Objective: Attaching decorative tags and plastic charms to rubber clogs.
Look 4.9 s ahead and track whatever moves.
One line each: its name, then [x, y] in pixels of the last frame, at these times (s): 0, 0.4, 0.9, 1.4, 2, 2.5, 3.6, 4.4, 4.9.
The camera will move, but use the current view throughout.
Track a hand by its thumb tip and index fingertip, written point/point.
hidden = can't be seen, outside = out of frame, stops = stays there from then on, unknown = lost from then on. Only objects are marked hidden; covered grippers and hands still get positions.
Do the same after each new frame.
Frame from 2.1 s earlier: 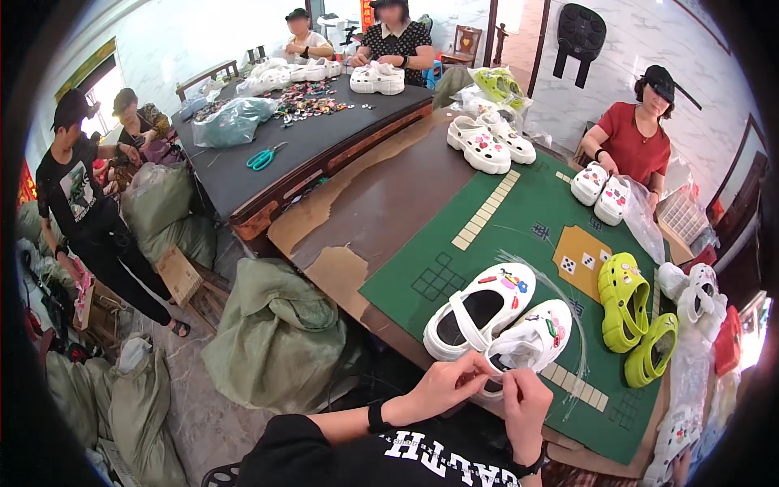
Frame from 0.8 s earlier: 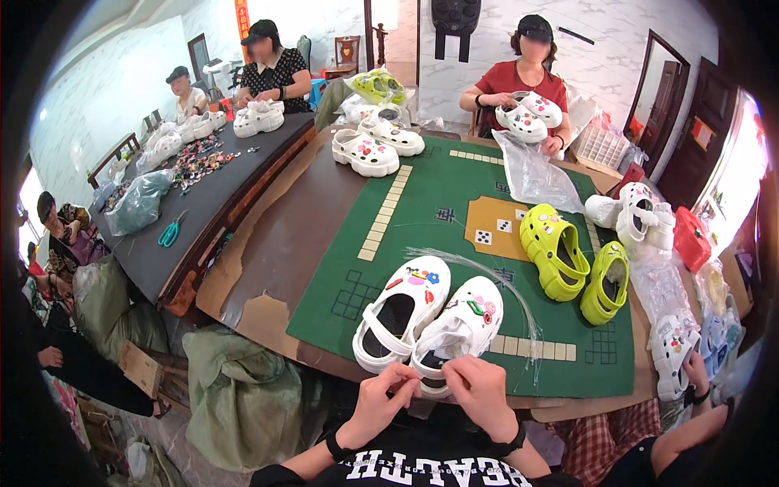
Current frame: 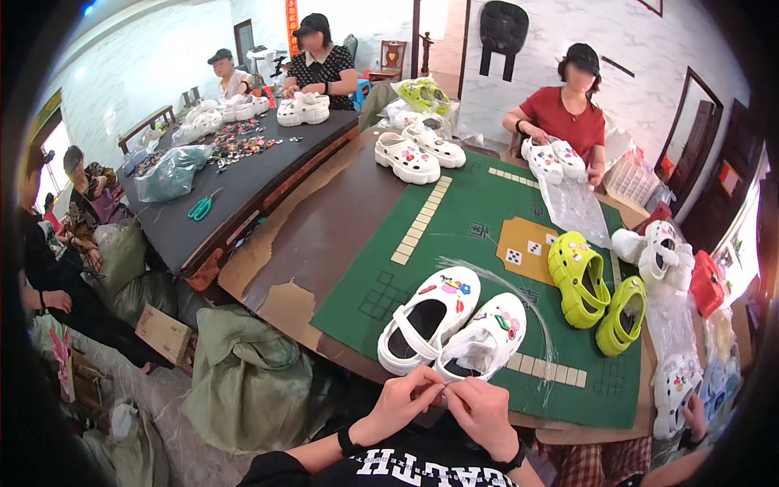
thin clear plastic loop fastener: [444, 387] [438, 382] [433, 384] [440, 383] [457, 376] stops
left hand: [439, 387]/[438, 383] [426, 384]/[427, 382] [422, 382]/[422, 380] [422, 383]/[423, 381] [447, 384]/[446, 380] stops
right hand: [454, 389]/[456, 387] [449, 387]/[452, 385] [448, 386]/[454, 390] [450, 385]/[456, 387] [461, 387]/[463, 389] [465, 379]/[467, 383] stops

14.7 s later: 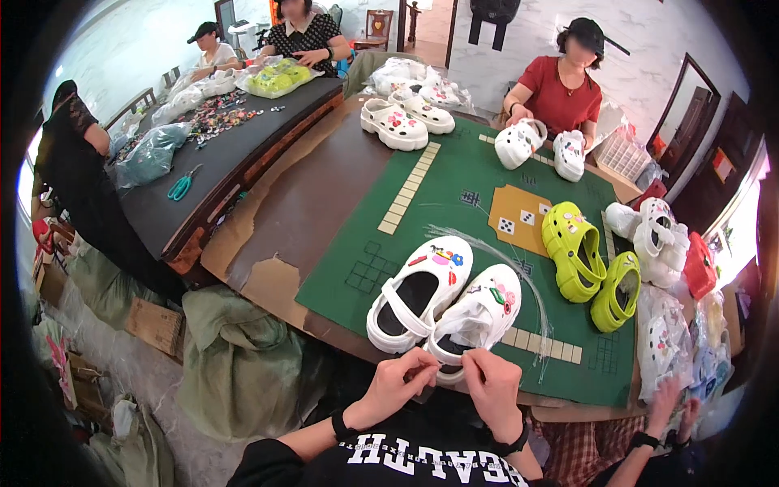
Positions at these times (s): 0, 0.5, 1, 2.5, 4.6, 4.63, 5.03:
white clog with blue flower charm: [420, 292] [420, 292] [420, 292] [602, 162] [571, 216] stops
white clog with pink flower and green charms: [476, 317] [475, 318] [472, 316] [617, 218] [614, 260] stops
thin clear plastic loop fastener: [450, 364] [438, 362] [429, 355] hidden hidden hidden hidden
left hand: [433, 371]/[435, 366] [376, 326]/[379, 328] [414, 349]/[420, 341] [348, 298]/[351, 301] [383, 137]/[381, 118] [383, 138]/[382, 122] [389, 143]/[394, 135]
right hand: [463, 360]/[467, 364] [449, 368]/[452, 366] [440, 372]/[442, 357] [639, 184]/[641, 172] [499, 382]/[495, 358] stops

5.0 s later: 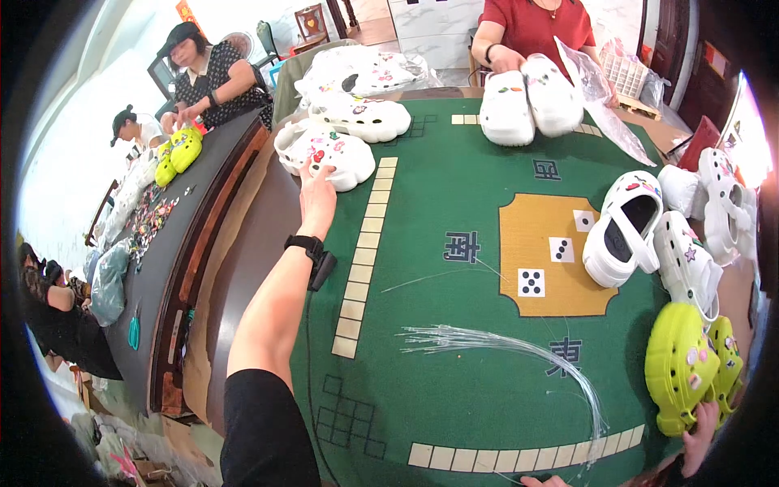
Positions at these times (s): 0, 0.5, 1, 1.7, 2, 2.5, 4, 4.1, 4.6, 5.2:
white clog with pink donut and cherry charms: [326, 153] [341, 225] outside outside outside outside [501, 486] [501, 484] [521, 465] [520, 458]
white clog with purple and yellow cartoon charms: [362, 116] [362, 116] [362, 116] [329, 224] [416, 326] [433, 374] [449, 386] [452, 390] [437, 417] [441, 423]
thin clear plastic loop fastener: [510, 478] [509, 472] hidden hidden hidden hidden outside outside outside outside
left hand: [326, 182]/[329, 167] [323, 248]/[321, 242] outside [333, 283]/[319, 260] [350, 430]/[350, 421] [374, 478]/[383, 454] [427, 459]/[424, 449] [435, 477]/[438, 455] outside/[445, 464] outside
right hand: outside/[529, 476] [533, 483]/[529, 477] [530, 477]/[530, 472] outside/[462, 486] [512, 486]/[513, 472] outside/[520, 464] outside/[504, 483] outside/[508, 480] [521, 473]/[534, 465] outside

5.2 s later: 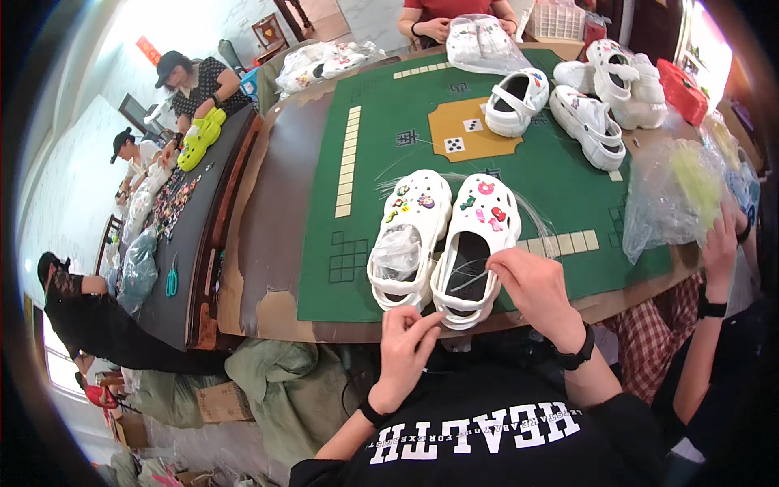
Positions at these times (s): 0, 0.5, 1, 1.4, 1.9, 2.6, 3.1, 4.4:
white clog with purple and yellow cartoon charms: [409, 239] [409, 239] [409, 239] [409, 239] [409, 239] [413, 240] [419, 233] [422, 230]
thin clear plastic loop fastener: [469, 279] [472, 294] [478, 285] [422, 319] [372, 322] [408, 291] hidden hidden
left hand: [433, 331]/[438, 314] [457, 315]/[445, 287] [454, 302]/[441, 299] [409, 329]/[405, 327] [356, 341]/[358, 339] [394, 305]/[400, 302] [410, 281]/[404, 283] [409, 278]/[406, 278]
right hand: [494, 272]/[493, 264] [489, 268]/[492, 269] [503, 268]/[500, 264] [566, 281]/[560, 288] [495, 260]/[486, 264] [417, 279]/[422, 267] [419, 257]/[424, 262] [438, 257]/[419, 253]

